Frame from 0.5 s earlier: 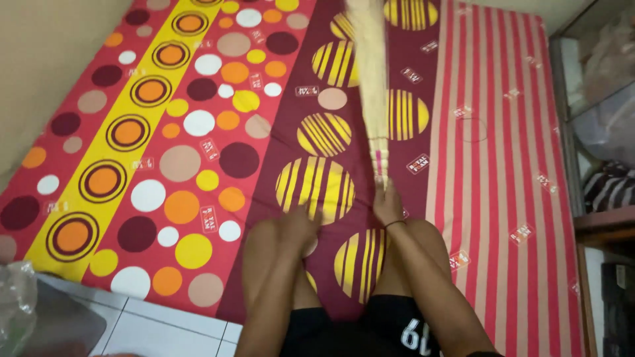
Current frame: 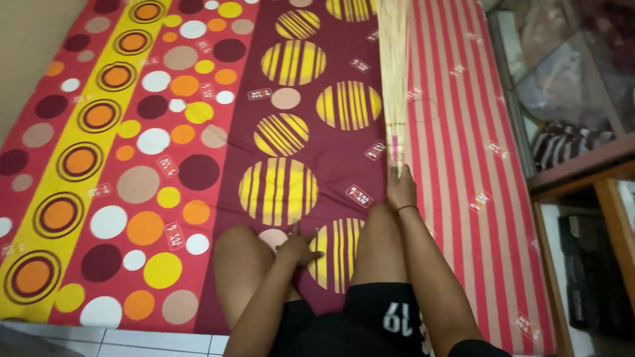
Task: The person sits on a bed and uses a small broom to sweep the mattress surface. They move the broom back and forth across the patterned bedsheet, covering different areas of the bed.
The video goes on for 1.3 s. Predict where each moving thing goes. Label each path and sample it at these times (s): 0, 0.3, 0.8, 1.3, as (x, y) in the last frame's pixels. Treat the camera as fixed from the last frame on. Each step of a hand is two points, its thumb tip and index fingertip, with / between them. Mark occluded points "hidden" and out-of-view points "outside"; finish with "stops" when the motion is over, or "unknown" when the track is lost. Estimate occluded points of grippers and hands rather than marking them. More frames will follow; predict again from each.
small straw stick broom: (395, 84) (423, 146) (474, 128) (301, 110)
left hand: (324, 255)/(317, 231) (324, 253)/(316, 232) (351, 238)/(330, 233) (310, 182)/(304, 171)
right hand: (390, 164)/(397, 166) (431, 206)/(431, 218) (454, 196)/(454, 205) (305, 198)/(304, 176)

